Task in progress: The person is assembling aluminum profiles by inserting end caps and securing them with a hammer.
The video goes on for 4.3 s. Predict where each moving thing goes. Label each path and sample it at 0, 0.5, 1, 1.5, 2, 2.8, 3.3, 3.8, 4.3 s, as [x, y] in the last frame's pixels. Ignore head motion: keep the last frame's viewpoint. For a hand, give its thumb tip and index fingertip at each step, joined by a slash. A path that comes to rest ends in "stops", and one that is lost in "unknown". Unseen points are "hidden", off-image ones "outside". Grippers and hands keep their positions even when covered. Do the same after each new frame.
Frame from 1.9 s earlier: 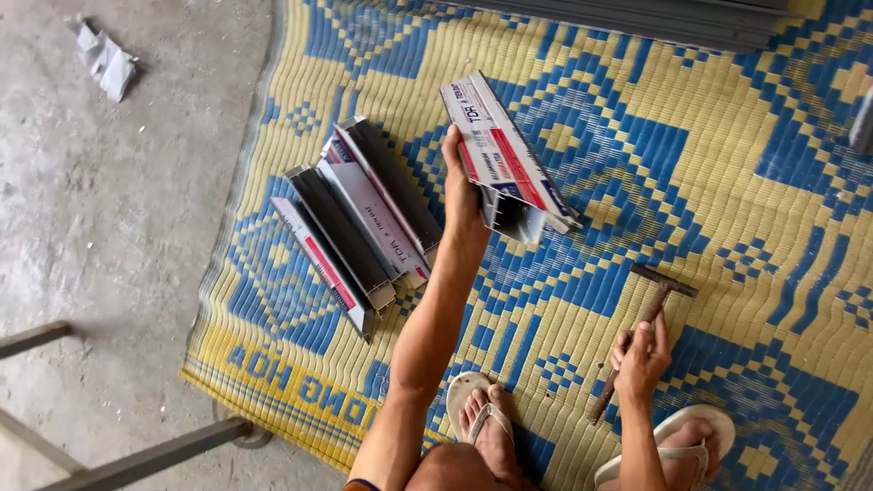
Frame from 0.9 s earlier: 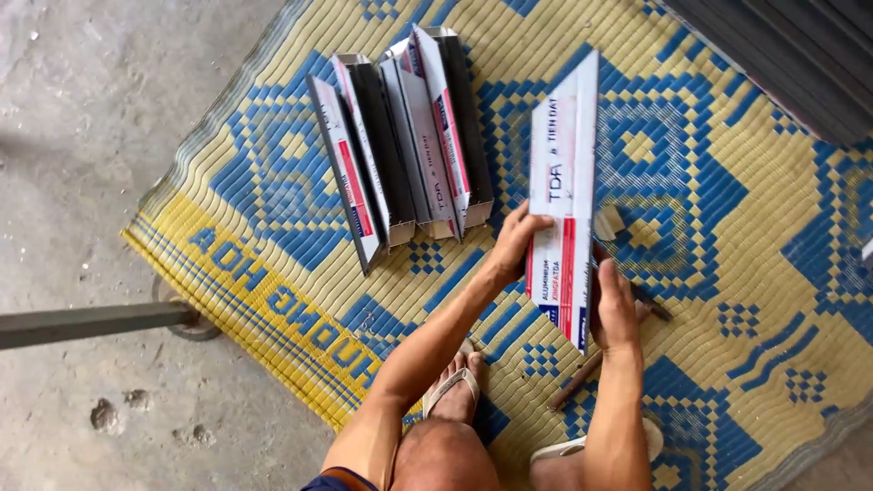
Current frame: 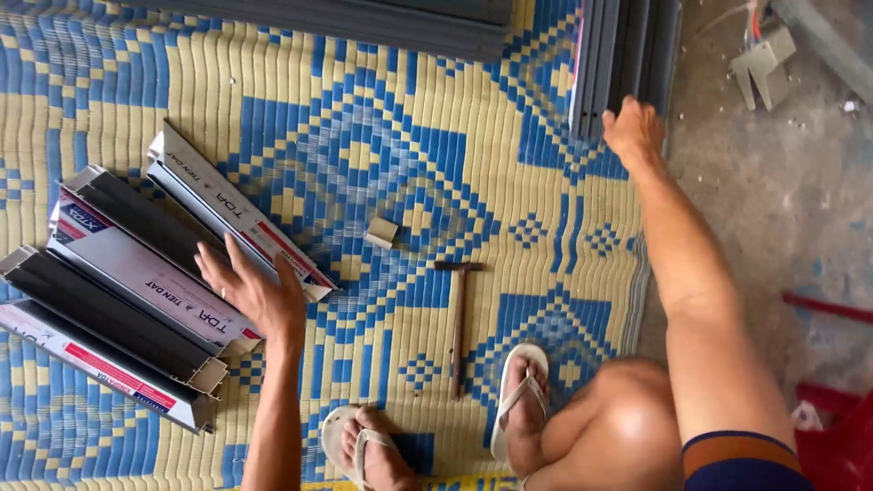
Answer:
small beige metal block: [382, 232] [382, 232] [382, 232] [387, 226] [404, 219] [401, 223] [400, 225] [400, 225] [386, 214]
mitred aluminum profile with TDA label: [593, 61] [612, 74] [359, 184] [294, 217] [334, 180] [331, 199] [329, 204] [331, 208] [347, 198]
left hand: [270, 252]/[227, 237] [342, 313]/[318, 287] [340, 179]/[321, 138] [268, 206]/[269, 192] [316, 170]/[276, 156] [274, 167]/[292, 170] [278, 174]/[290, 182] [284, 179]/[294, 186] [319, 183]/[323, 181]
right hand: [609, 112]/[624, 116] [620, 135]/[609, 138] [433, 208]/[418, 229] [391, 231]/[395, 225] [406, 231]/[409, 213] [408, 229]/[413, 214] [408, 228]/[413, 214] [409, 227]/[418, 221] [390, 220]/[396, 215]

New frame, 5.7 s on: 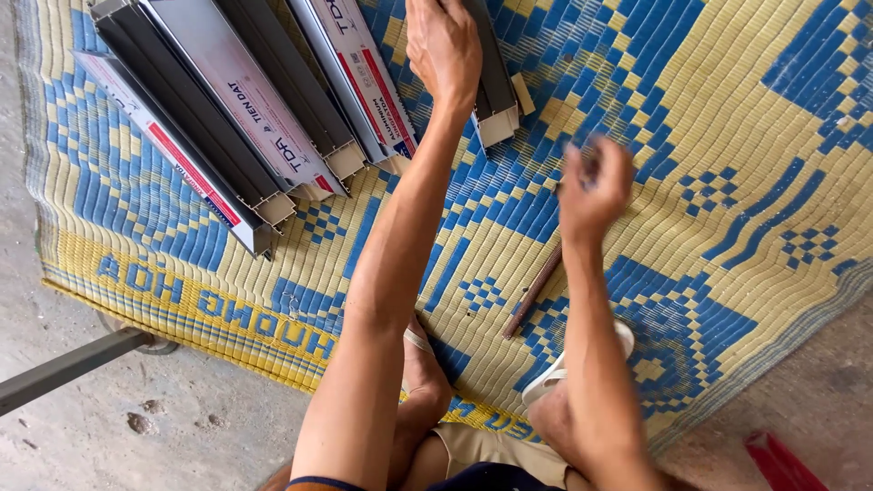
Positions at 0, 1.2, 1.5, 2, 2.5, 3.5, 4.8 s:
hammer with brown handle: [546, 273] [526, 216] [535, 223] [546, 260] stops
mitred aluminum profile with TDA label: [484, 48] [496, 70] [497, 78] [478, 55] [431, 28] [563, 35] [521, 112]
left hand: outside [476, 14]/[439, 8] [470, 29]/[436, 23] outside outside [466, 59]/outside [446, 105]/[493, 47]
right hand: [573, 144]/[589, 136] [521, 221]/[542, 190] [533, 222]/[550, 190] [560, 240]/[574, 211] [561, 238]/[570, 205] [554, 233]/[564, 202] [557, 229]/[568, 205]

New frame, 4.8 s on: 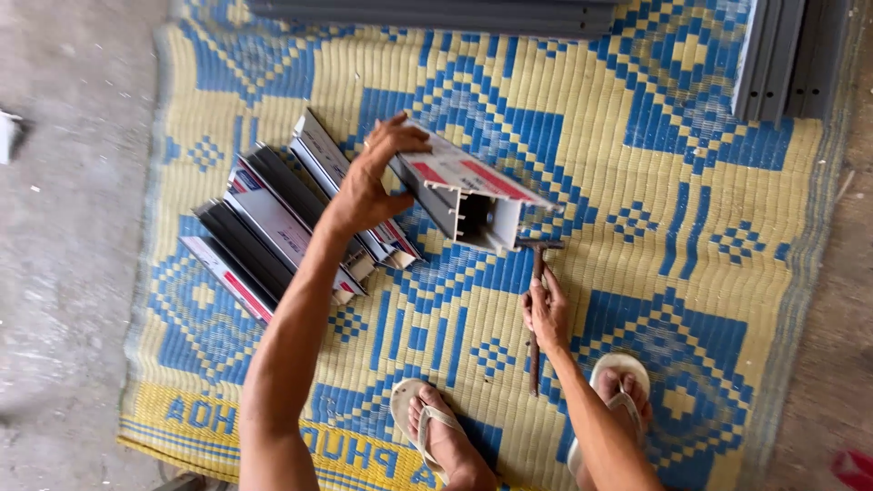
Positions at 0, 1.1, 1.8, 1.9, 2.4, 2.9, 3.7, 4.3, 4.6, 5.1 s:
small beige metal block: [468, 195] [468, 195] [468, 195] [468, 195] [468, 195] [468, 195] [468, 195] [468, 195] [492, 200] [473, 201]
mitred aluminum profile with TDA label: [457, 184] [452, 227] [289, 205] [293, 208] [337, 205] stops
mitred aluminum profile with blue-white label: [757, 55] [757, 55] [757, 55] [757, 55] [757, 55] [777, 81] [552, 132] [353, 200] [358, 191] [408, 172]
left hand: [414, 194]/[427, 152] [422, 222]/[428, 188] [282, 216]/[300, 202] [277, 222]/[303, 206] [307, 240]/[342, 205] [409, 257]/[421, 234] [478, 207]/[472, 180] [405, 182]/[390, 180] [400, 171]/[353, 180] [447, 156]/[397, 148]
right hand: [536, 281]/[540, 262] [532, 283]/[539, 262] [530, 283]/[531, 260] [529, 284]/[530, 260] [516, 279]/[523, 278] [777, 111]/[797, 108] [579, 243]/[562, 242] [508, 200]/[512, 188] [505, 207]/[497, 177] [483, 209]/[469, 184]

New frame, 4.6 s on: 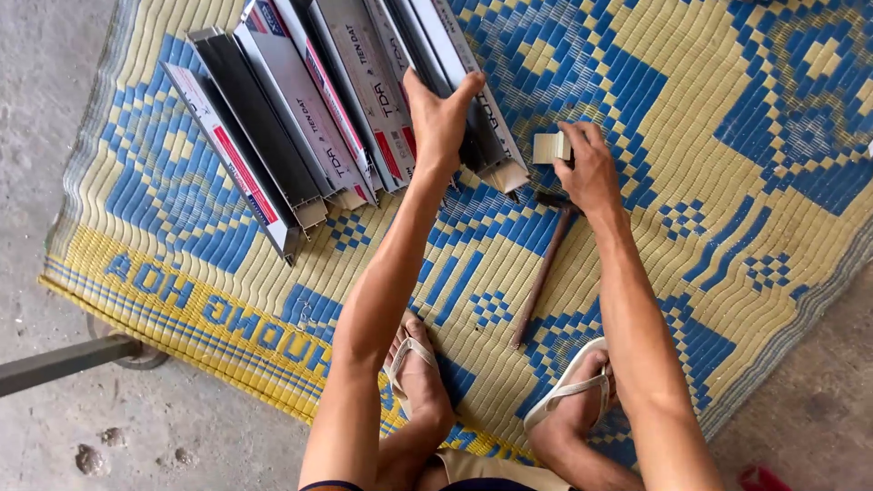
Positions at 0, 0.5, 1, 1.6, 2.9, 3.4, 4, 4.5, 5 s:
hammer with brown handle: [547, 262] [547, 262] [547, 262] [551, 257] [535, 213] [529, 216] [542, 218] [575, 270] [574, 271]
small beige metal block: [550, 147] [535, 140] [540, 134] [530, 133] stops
mitred aluminum profile with blue-white label: [457, 79] [501, 76] [531, 73] [534, 77] [520, 86] [517, 88] [522, 86] [525, 79] [525, 95]
left hand: [479, 74]/[406, 65] [518, 77]/[463, 45] [526, 80]/[486, 54] [521, 87]/[481, 66] [506, 91]/[485, 88] [505, 90]/[487, 90] [517, 76]/[491, 64] [509, 43]/[473, 35] [510, 46]/[482, 45]
right hand: [556, 160]/[562, 122] [537, 154]/[534, 119] [538, 152]/[531, 113] [541, 262]/[551, 262] [531, 232]/[538, 211] [525, 235]/[538, 215] [535, 238]/[548, 216] [577, 264]/[589, 244] [577, 261]/[591, 241]

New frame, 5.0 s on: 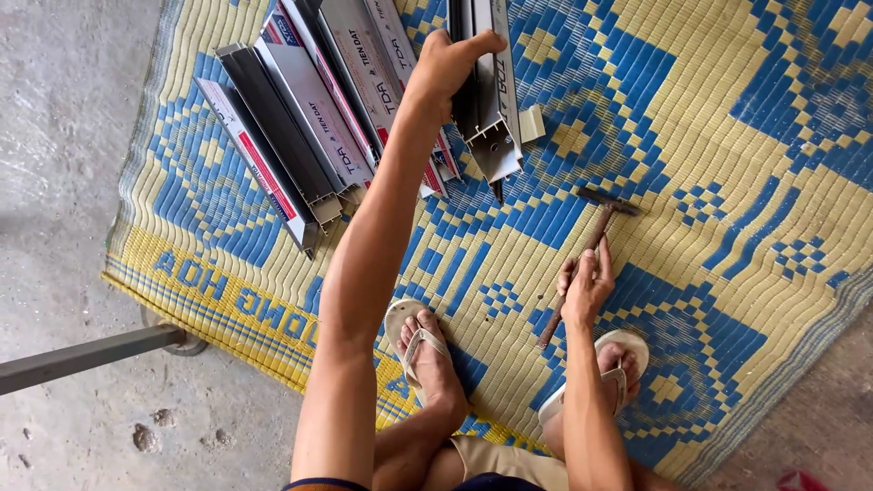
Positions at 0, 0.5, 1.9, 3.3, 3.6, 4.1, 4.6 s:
mitred aluminum profile with blue-white label: [484, 82] [601, 17] [581, 181] [551, 186] [641, 153] [290, 130] [294, 111]
left hand: [499, 40]/[476, 42] [511, 147]/[497, 54] [530, 134]/[576, 105] [519, 132]/[583, 107] [527, 158]/[570, 101] [290, 141]/[284, 135] [283, 132]/[308, 112]
right hand: [589, 252]/[604, 233] [585, 248]/[595, 233] [576, 241]/[635, 225] [499, 218]/[578, 232] [619, 218]/[759, 210] [551, 155]/[564, 125] [580, 170]/[582, 154]

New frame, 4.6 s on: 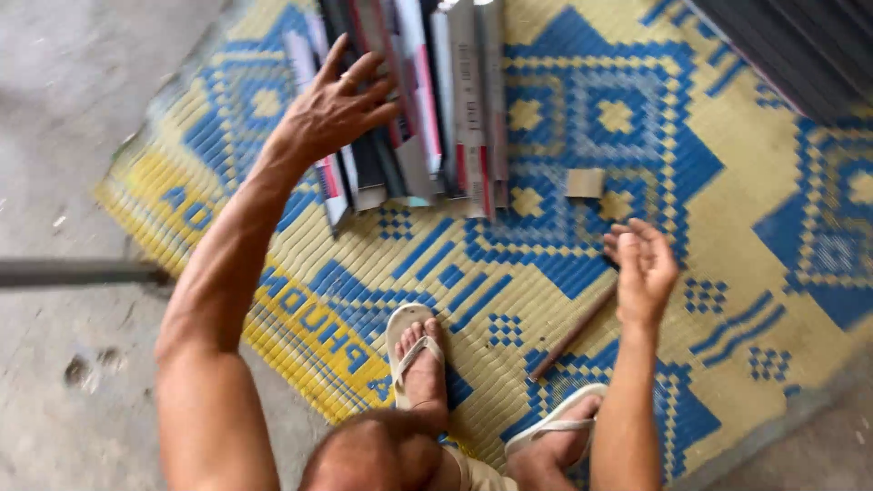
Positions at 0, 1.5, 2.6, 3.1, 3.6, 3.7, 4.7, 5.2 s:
hammer with brown handle: [587, 316] [587, 316] [587, 316] [587, 316] [587, 316] [587, 316] [580, 249] [589, 246]
mitred aluminum profile with blue-white label: [382, 95] [413, 118] stops
dark aluminum profile with red-white label: hidden outside [563, 128] [577, 144] [565, 165] [564, 163] [572, 161] hidden
left hand: [358, 109]/[396, 101] [659, 204]/[678, 141] [561, 100]/[552, 72] [570, 101]/[566, 96] [568, 128]/[561, 120] [550, 134]/[545, 127] [553, 126]/[545, 118] unknown
right hand: [630, 239]/[633, 224] [799, 305]/[811, 290] [593, 204]/[603, 166] [586, 208]/[598, 169] [589, 212]/[609, 174] [616, 246]/[633, 246] [572, 262]/[580, 245] [579, 259]/[588, 240]

